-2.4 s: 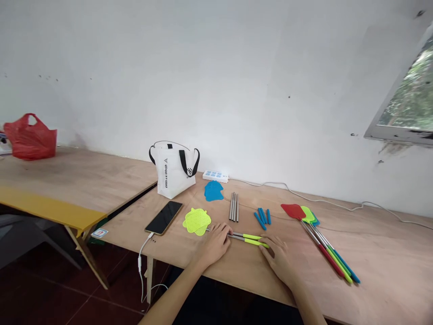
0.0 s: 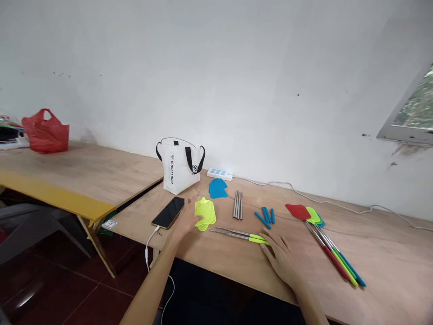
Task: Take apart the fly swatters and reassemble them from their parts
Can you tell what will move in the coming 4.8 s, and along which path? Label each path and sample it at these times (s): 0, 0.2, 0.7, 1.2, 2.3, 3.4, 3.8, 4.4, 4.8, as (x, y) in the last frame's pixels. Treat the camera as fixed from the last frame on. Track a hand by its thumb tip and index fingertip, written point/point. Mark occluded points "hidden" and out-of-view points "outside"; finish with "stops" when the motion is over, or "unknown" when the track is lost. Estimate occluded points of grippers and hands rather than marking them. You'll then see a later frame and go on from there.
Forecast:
yellow-green mesh swatter head: (204, 209) (208, 204) (213, 206) (214, 210) (205, 217) (233, 241) (215, 243) (209, 238) (209, 238)
telescopic metal rod with yellow-green grip: (242, 237) (245, 235) (246, 235) (252, 227) (253, 230) (279, 251) (265, 249) (254, 244) (254, 244)
left hand: (200, 217)/(199, 198) (205, 207)/(205, 197) (213, 201)/(212, 199) (215, 201)/(215, 199) (210, 213)/(210, 213) (240, 237)/(241, 239) (228, 233)/(225, 234) (199, 223)/(192, 210) (199, 215)/(191, 211)
right hand: (264, 245)/(259, 236) (264, 245)/(261, 242) (259, 246)/(256, 241) (269, 239)/(264, 236) (271, 241)/(262, 234) (254, 249)/(244, 247) (249, 247)/(242, 240) (250, 244)/(253, 231) (251, 244)/(251, 241)

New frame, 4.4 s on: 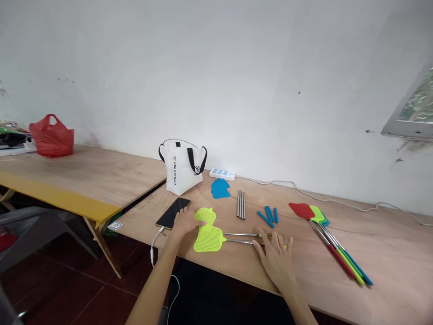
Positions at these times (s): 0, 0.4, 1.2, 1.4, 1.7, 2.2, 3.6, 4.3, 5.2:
yellow-green mesh swatter head: (205, 216) (205, 216) (206, 221) (208, 220) (203, 218) (199, 196) (220, 221) (217, 230) (225, 237)
telescopic metal rod with yellow-green grip: (252, 235) (251, 238) (253, 240) (253, 239) (256, 238) (264, 232) (266, 237) (263, 243) (275, 255)
left hand: (203, 223)/(196, 211) (203, 216)/(195, 211) (205, 223)/(200, 213) (207, 219)/(201, 216) (202, 214)/(195, 211) (200, 193)/(193, 188) (224, 222)/(229, 223) (224, 229)/(225, 226) (234, 213)/(233, 208)
right hand: (255, 243)/(257, 231) (255, 243)/(255, 240) (258, 242)/(257, 243) (258, 242)/(257, 243) (259, 241)/(259, 243) (266, 237)/(265, 241) (265, 242)/(259, 234) (252, 248)/(249, 243) (259, 247)/(250, 245)

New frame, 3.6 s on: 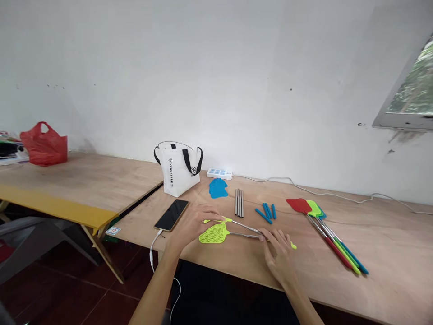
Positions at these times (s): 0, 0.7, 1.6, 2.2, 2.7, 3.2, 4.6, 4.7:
yellow-green mesh swatter head: (216, 220) (215, 229) (222, 235) (226, 236) (230, 236) (227, 237) (220, 235) (220, 236)
telescopic metal rod with yellow-green grip: (262, 234) (260, 239) (272, 250) (277, 251) (276, 252) (278, 252) (269, 249) (270, 251)
left hand: (222, 221)/(227, 222) (222, 229)/(223, 225) (231, 212)/(230, 207) (233, 214)/(229, 217) (234, 224)/(231, 226) (235, 217)/(233, 220) (232, 217)/(226, 222) (232, 217)/(226, 222)
right hand: (264, 239)/(257, 231) (251, 245)/(248, 240) (257, 244)/(249, 242) (265, 244)/(253, 243) (262, 245)/(253, 248) (265, 247)/(255, 249) (251, 245)/(245, 241) (252, 245)/(245, 241)

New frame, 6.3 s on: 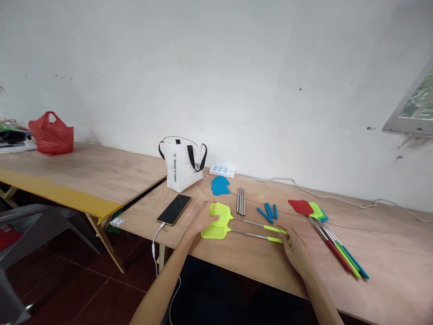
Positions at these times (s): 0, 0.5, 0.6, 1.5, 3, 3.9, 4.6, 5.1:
left hand: (219, 215)/(218, 203) (219, 217)/(220, 212) stops
right hand: (281, 235)/(278, 227) (281, 236)/(277, 229) (280, 236)/(276, 231) (270, 237)/(273, 240) (289, 243)/(280, 234) (287, 241)/(279, 234) stops

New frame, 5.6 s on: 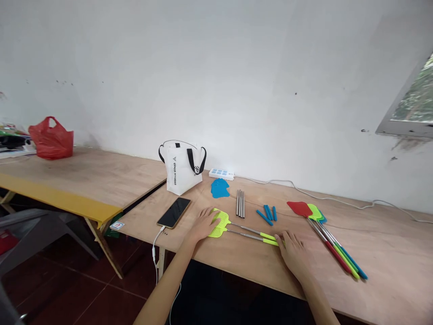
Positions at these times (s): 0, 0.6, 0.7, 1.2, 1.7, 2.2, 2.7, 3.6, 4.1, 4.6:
yellow-green mesh swatter head: (221, 218) (214, 218) (213, 215) (210, 216) (207, 214) (197, 211) (197, 210) (210, 224) (210, 221) (196, 211)
yellow-green mesh swatter head: (216, 231) (206, 228) (205, 228) (209, 229) (214, 230) (219, 231) stops
telescopic metal rod with yellow-green grip: (257, 233) (264, 229) (264, 227) (264, 234) (270, 236) (273, 229) (279, 229) (261, 237) (262, 237) (280, 233)
left hand: (220, 219)/(220, 213) (243, 228)/(243, 229) (242, 226)/(242, 229) (248, 230)/(242, 234) (244, 229)/(238, 231) (232, 221)/(226, 226) (234, 218)/(228, 224) (253, 237)/(243, 239) (253, 240)/(241, 239) (235, 226)/(226, 228)
right hand: (278, 238)/(278, 241) (292, 231)/(289, 237) (292, 230)/(290, 236) (273, 239)/(271, 241) (278, 242)/(276, 244) (296, 236)/(297, 236) (301, 233)/(315, 245) (263, 238)/(264, 246) (262, 238)/(266, 248) (305, 239)/(307, 244)

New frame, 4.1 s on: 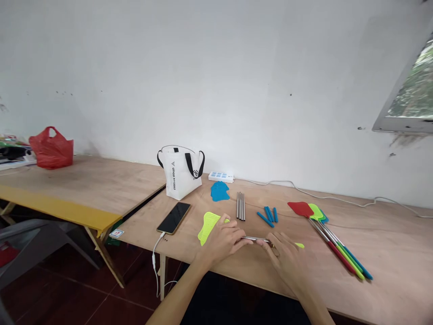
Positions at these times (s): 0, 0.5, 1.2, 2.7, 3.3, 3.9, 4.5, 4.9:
yellow-green mesh swatter head: (209, 226) (195, 216) (185, 215) (189, 216) (185, 216) (196, 222) (205, 228) (202, 228)
telescopic metal rod with yellow-green grip: (262, 240) (281, 235) (274, 232) (273, 234) (277, 233) (275, 234) (263, 239) (258, 241)
left hand: (253, 243)/(241, 243) (234, 230)/(226, 232) (227, 224)/(216, 227) (229, 229)/(222, 230) (228, 225)/(220, 227) (240, 230)/(233, 233) (249, 239)/(240, 242) (246, 241)/(236, 241)
right hand: (262, 241)/(267, 251) (306, 240)/(309, 246) (297, 238)/(301, 243) (293, 241)/(290, 242) (302, 239)/(304, 244) (289, 236)/(291, 243) (266, 241)/(268, 247) (260, 242)/(263, 247)

